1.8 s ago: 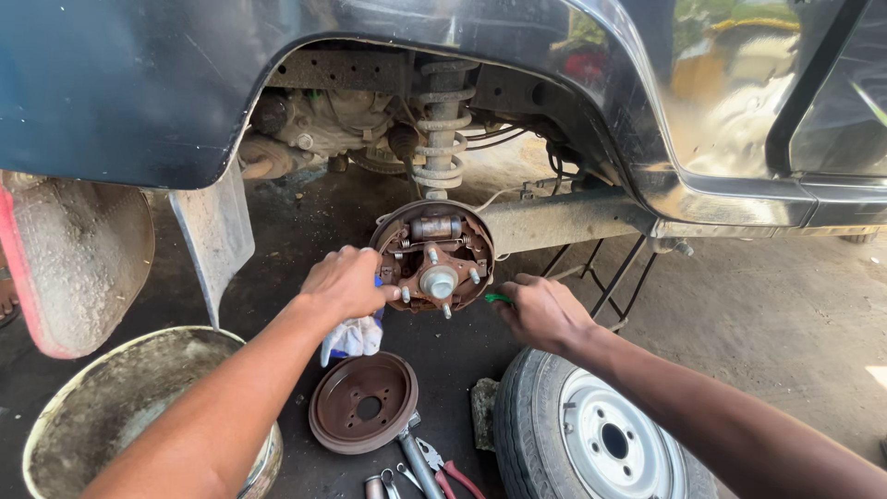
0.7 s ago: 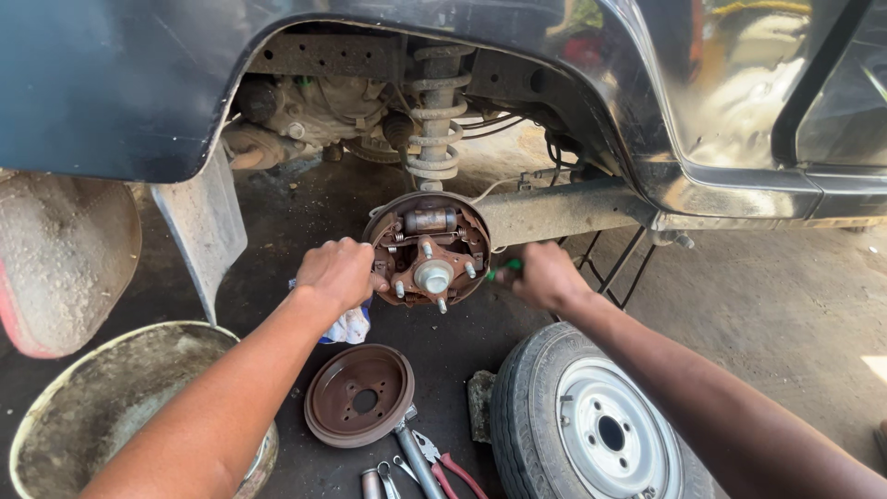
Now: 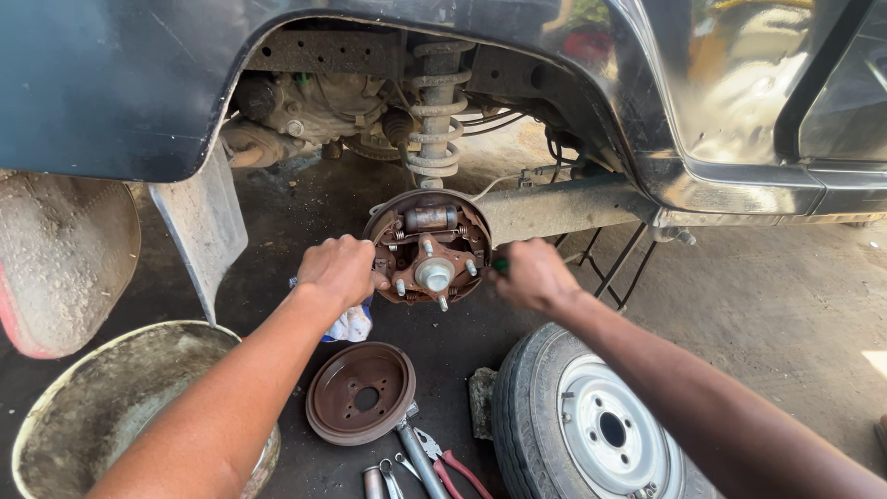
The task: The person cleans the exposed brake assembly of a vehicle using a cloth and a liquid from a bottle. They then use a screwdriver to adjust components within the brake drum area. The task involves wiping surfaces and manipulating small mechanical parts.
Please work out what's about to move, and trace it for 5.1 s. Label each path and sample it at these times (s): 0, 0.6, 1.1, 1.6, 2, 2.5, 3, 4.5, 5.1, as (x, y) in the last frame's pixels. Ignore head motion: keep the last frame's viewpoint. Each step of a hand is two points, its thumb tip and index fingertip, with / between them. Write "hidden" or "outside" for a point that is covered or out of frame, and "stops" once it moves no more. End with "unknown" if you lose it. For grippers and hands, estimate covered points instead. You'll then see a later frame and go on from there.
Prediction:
green-handled screwdriver: (499, 265) (498, 272) (495, 272) (489, 290) (498, 275) (490, 285) (484, 284) (443, 320) (429, 313)
right hand: (499, 266)/(495, 274) (494, 269)/(503, 280) (487, 274)/(496, 281) (487, 294)/(489, 292) (482, 279)/(482, 287) (488, 284)/(498, 295) (479, 289)/(480, 291) (434, 323)/(446, 319) (424, 315)/(444, 325)

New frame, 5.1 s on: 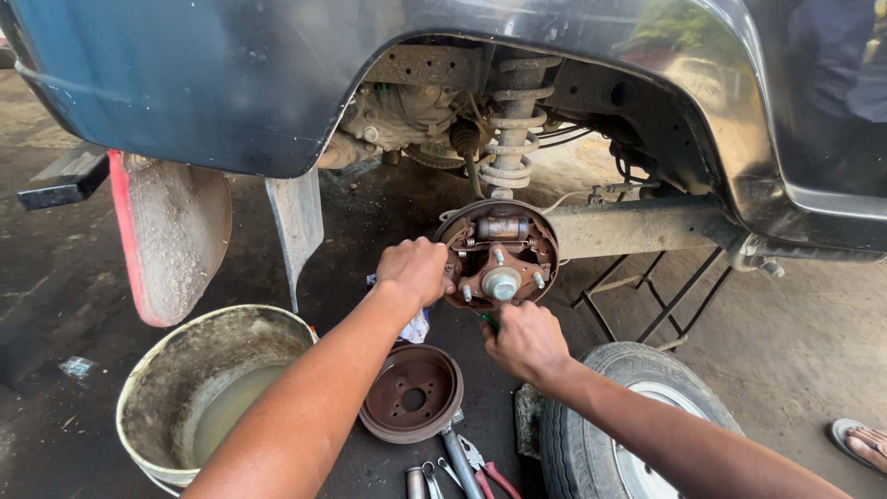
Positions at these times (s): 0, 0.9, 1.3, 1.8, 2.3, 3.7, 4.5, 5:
green-handled screwdriver: (491, 322) (496, 329) (490, 333) (508, 320) (512, 325) (530, 314) (551, 297) (528, 318)
white and blue cloth: (413, 324) (415, 325) (416, 326) (414, 326) (388, 329) (372, 350) stops
left hand: (449, 291)/(430, 273) (448, 289)/(431, 272) (449, 288)/(432, 273) (451, 288)/(432, 274) (432, 298)/(406, 275) (414, 326)/(397, 301) stops
right hand: (487, 323)/(505, 335) (490, 332)/(503, 343) (505, 349)/(509, 353) (515, 329)/(523, 344) (519, 335)/(526, 348) (524, 321)/(531, 340) (548, 298)/(563, 300) (524, 319)/(535, 327)

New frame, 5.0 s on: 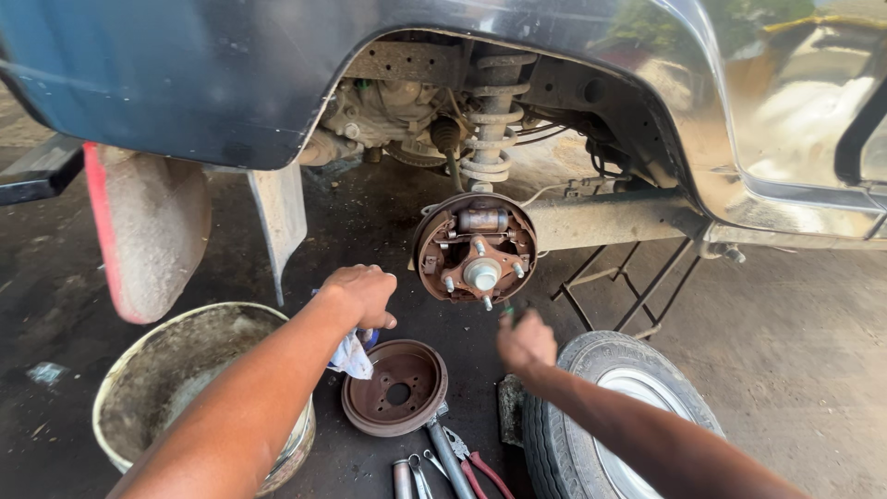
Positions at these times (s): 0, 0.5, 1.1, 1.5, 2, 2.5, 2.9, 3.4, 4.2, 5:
green-handled screwdriver: (509, 313) (484, 315) (509, 314) (495, 312) (513, 311) (494, 319) (481, 327) (476, 323) (468, 317) (542, 270)
right hand: (505, 314)/(516, 322) (472, 314)/(479, 332) (501, 310)/(511, 316) (482, 311)/(493, 316) (502, 307)/(513, 310) (490, 316)/(490, 322) (477, 318)/(481, 323) (489, 325)/(511, 320) (458, 316)/(470, 325) (545, 275)/(554, 268)

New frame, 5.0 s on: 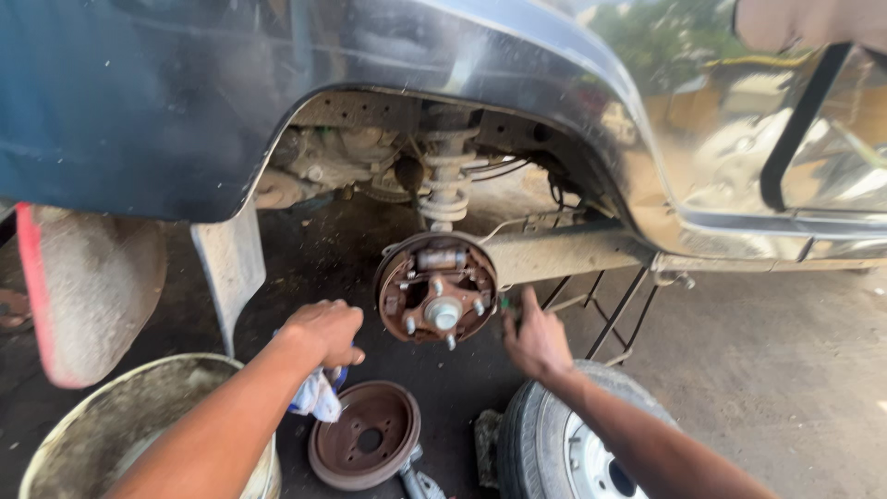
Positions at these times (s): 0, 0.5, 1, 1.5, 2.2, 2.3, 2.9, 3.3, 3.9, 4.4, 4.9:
green-handled screwdriver: (506, 304) (514, 252) (506, 255) (513, 263) (511, 273) (520, 275) (514, 275) (504, 323) (388, 377) (353, 395) (354, 375)
white and blue cloth: (317, 394) (320, 396) (395, 310) (390, 317) (391, 320) (392, 319) (395, 318) (364, 341) (316, 448) (286, 440) (303, 436)
left hand: (359, 359)/(346, 333) (360, 362)/(346, 340) (414, 249)/(400, 249) (438, 240)/(404, 231) (437, 241)/(408, 235) (437, 241)/(409, 234) (442, 242)/(413, 225) (406, 279)/(381, 253) (371, 401)/(373, 375) (325, 401)/(327, 392) (332, 384)/(332, 376)
right hand: (509, 308)/(519, 301) (507, 254)/(514, 258) (507, 257)/(513, 249) (500, 255)/(510, 259) (505, 265)/(515, 276) (507, 269)/(512, 279) (512, 281)/(519, 286) (515, 331)/(521, 348) (384, 373)/(394, 395) (421, 449)/(417, 431) (407, 451)/(405, 443)

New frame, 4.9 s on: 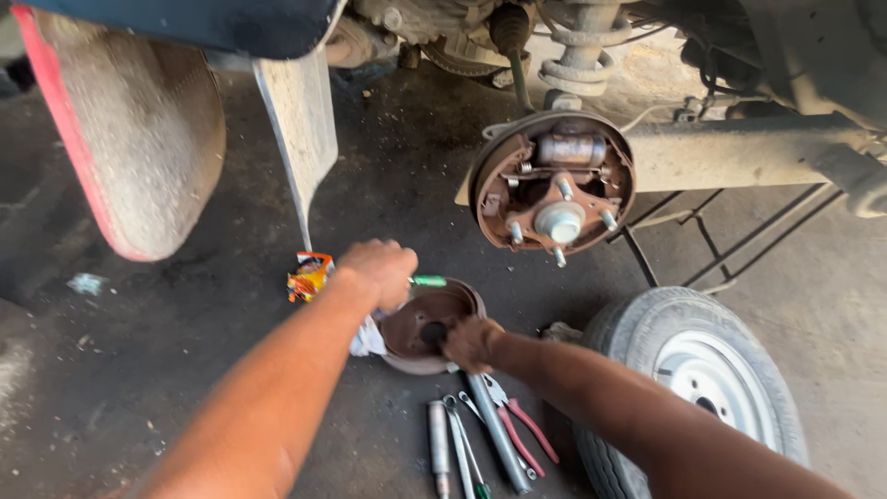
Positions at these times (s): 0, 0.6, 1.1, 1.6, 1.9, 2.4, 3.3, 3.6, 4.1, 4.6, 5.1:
green-handled screwdriver: (421, 280) (431, 262) (432, 258) (449, 280) (524, 282) (678, 180) (665, 178) (639, 175) (644, 193) (633, 177) (617, 170)
white and blue cloth: (366, 335) (372, 304) (363, 304) (379, 314) (445, 315) (434, 256) (466, 252) (464, 253) stops
rusty brake drum: (430, 327) (486, 366) (870, 396) hidden hidden hidden hidden hidden hidden hidden hidden
left hand: (398, 287)/(397, 278) (402, 264)/(405, 255) (398, 257)/(398, 250) (420, 273)/(427, 270) (498, 274)/(493, 262) (509, 189)/(474, 151) (515, 195)/(502, 136) (516, 197)/(497, 138) (514, 198)/(492, 150) (518, 199)/(499, 147) (517, 199)/(497, 143)
right hand: (465, 361)/(463, 352) (451, 344)/(484, 336) (804, 326)/(793, 330) (599, 324)/(618, 312) (520, 277)/(522, 276) (659, 179)/(673, 182) (653, 173)/(645, 181) (628, 160)/(629, 177) (638, 181)/(634, 200) (629, 179)/(641, 196) (612, 155)/(629, 174)

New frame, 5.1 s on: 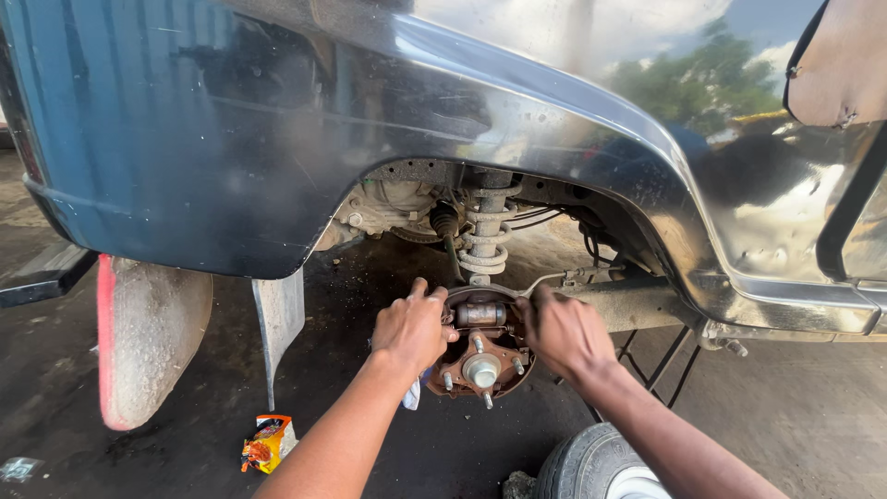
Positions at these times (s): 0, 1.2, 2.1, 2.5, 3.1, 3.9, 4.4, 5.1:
green-handled screwdriver: (531, 308) hidden hidden hidden (543, 274) (459, 284) (477, 276) (505, 273)
white and blue cloth: (412, 390) (410, 394) (445, 360) (405, 375) (500, 323) (450, 305) (472, 300) (505, 304)
left hand: (457, 336)/(439, 291) (453, 337)/(437, 286) (483, 305)/(472, 280) (436, 325)/(426, 316) (480, 276)/(500, 290) (453, 331)/(423, 317) (454, 330)/(424, 317) (450, 329)/(417, 314)
right hand: (524, 298)/(542, 309) (484, 302)/(486, 299) (487, 295)/(488, 307) (535, 283)/(545, 303) (500, 311)/(514, 287) (483, 307)/(466, 286) (507, 301)/(487, 271) (535, 302)/(512, 267)

